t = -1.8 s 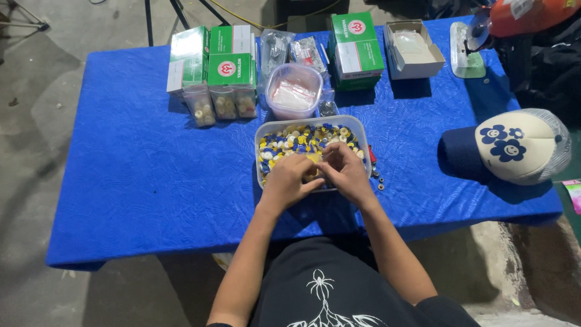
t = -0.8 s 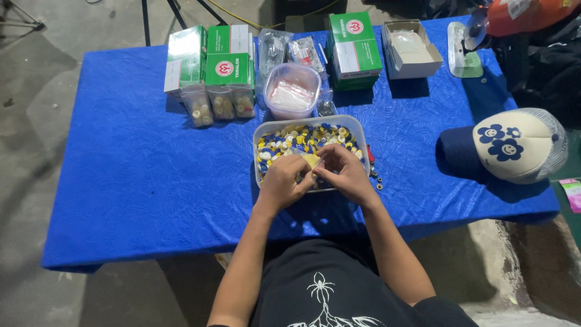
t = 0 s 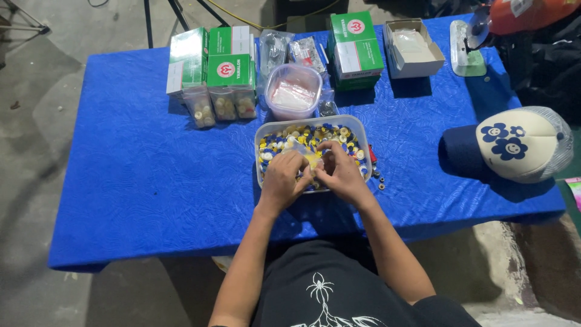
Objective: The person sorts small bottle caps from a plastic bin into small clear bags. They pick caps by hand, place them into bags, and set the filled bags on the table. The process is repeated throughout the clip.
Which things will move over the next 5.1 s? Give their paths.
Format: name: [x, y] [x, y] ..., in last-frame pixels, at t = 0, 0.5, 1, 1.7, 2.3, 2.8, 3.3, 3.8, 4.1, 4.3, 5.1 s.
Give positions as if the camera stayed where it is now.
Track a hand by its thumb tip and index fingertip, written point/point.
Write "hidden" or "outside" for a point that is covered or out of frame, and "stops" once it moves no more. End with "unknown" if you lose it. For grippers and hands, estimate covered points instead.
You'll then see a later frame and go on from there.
small clear zip bag: [310, 160] [315, 166] [316, 148] [319, 160] [326, 161] [324, 158] [320, 161] [320, 163] [320, 163] [319, 161] [322, 166]
left hand: [310, 166]/[304, 171] [330, 187]/[320, 154] [329, 148]/[315, 153] [342, 174]/[329, 138] [341, 173]/[334, 144] [336, 168]/[333, 147] [329, 162]/[323, 161] [332, 165]/[329, 157] [331, 165]/[330, 152] [328, 161]/[326, 155] [336, 170]/[334, 153]
right hand: [316, 169]/[317, 150] [325, 161]/[317, 148] [318, 146]/[314, 136] [328, 156]/[328, 153] [338, 156]/[341, 145] [338, 163]/[327, 160] [326, 165]/[323, 163] [329, 166]/[325, 163] [330, 164]/[328, 159] [330, 164]/[325, 158] [336, 165]/[332, 167]

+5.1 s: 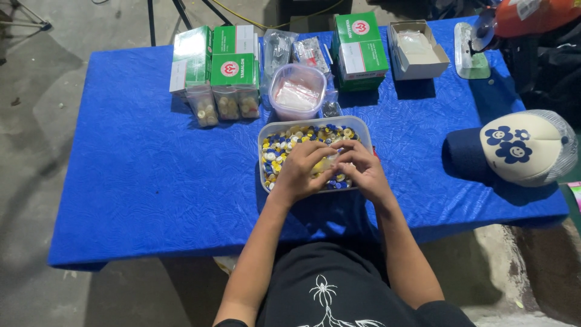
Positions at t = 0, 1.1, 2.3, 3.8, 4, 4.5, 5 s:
small clear zip bag: [323, 164] [324, 155] [316, 158] [286, 155] [274, 153] [262, 156] [253, 155]
left hand: [337, 170]/[336, 152] [333, 177]/[327, 143] [300, 154]/[298, 145] [299, 158]/[285, 134] [277, 152]/[274, 130] [260, 156]/[265, 135] [250, 160]/[253, 137]
right hand: [337, 164]/[334, 166] [338, 157]/[338, 159] [335, 160]/[337, 163] [308, 174]/[315, 142] [304, 177]/[309, 142] [311, 148]/[307, 139] [272, 171]/[274, 147]

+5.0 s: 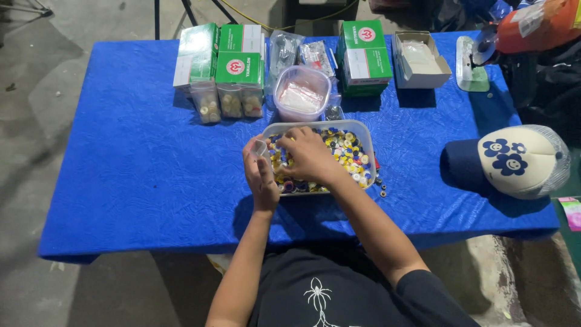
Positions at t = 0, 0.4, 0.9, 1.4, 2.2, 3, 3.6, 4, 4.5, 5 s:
small clear zip bag: [261, 155] [264, 156] [265, 155] [262, 156] [259, 156] [263, 158] [267, 157] [267, 157] [271, 157] [286, 162]
left hand: [259, 160]/[261, 137] [262, 159]/[265, 137] [264, 157]/[269, 138] [260, 160]/[265, 140] [256, 161]/[261, 141] [261, 157]/[266, 139] [264, 158]/[270, 143] [267, 160]/[273, 145] [275, 159]/[276, 144] [295, 162]/[293, 149]
right hand: [277, 172]/[279, 148] [295, 179]/[293, 158] [317, 148]/[317, 150] [289, 159]/[274, 147] [341, 174]/[326, 138] [312, 154]/[305, 140] [297, 180]/[297, 150] [311, 159]/[301, 149] [345, 165]/[332, 162] [346, 177]/[337, 173]

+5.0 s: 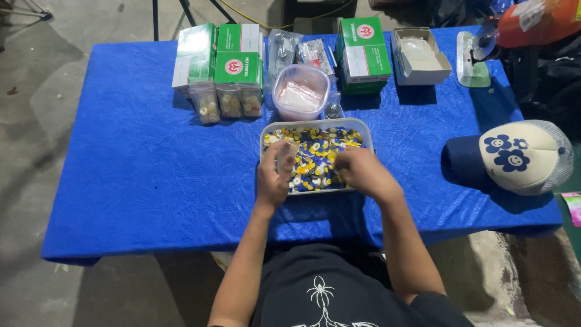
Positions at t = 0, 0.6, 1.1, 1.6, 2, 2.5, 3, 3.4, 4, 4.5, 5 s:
small clear zip bag: [285, 158] [290, 154] [291, 153] [296, 160] [281, 153] [275, 151] [273, 152] [274, 152] [275, 153] [276, 152] [290, 156]
left hand: [294, 157]/[292, 145] [297, 145]/[299, 139] [299, 158]/[292, 136] [314, 170]/[299, 142] [290, 158]/[280, 137] [280, 157]/[277, 135] [275, 158]/[272, 135] [276, 159]/[273, 135] [278, 158]/[275, 135] [278, 157]/[275, 134] [291, 161]/[292, 134]
right hand: [345, 173]/[336, 168] [314, 163]/[314, 157] [317, 154]/[323, 150] [303, 149]/[301, 144] [305, 166]/[300, 162] [322, 156]/[321, 146] [335, 161]/[324, 154] [312, 153]/[310, 150] [320, 151]/[325, 153] [320, 178]/[325, 178] [328, 173]/[332, 172]

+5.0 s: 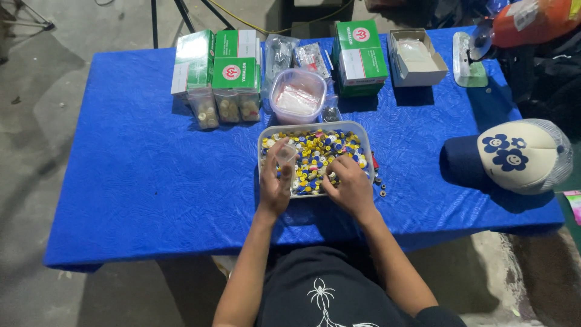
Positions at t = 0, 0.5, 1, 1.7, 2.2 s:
small clear zip bag: [286, 161] [297, 164] [302, 167] [301, 171] [301, 172]
left hand: [286, 166]/[288, 138] [318, 175]/[290, 149] [313, 174]/[298, 160] [312, 174]/[299, 162] [297, 155]/[310, 150]
right hand: [326, 176]/[329, 176] [324, 175]/[329, 175] [333, 155]/[336, 154] [310, 164]/[314, 164] [311, 183]/[310, 159]

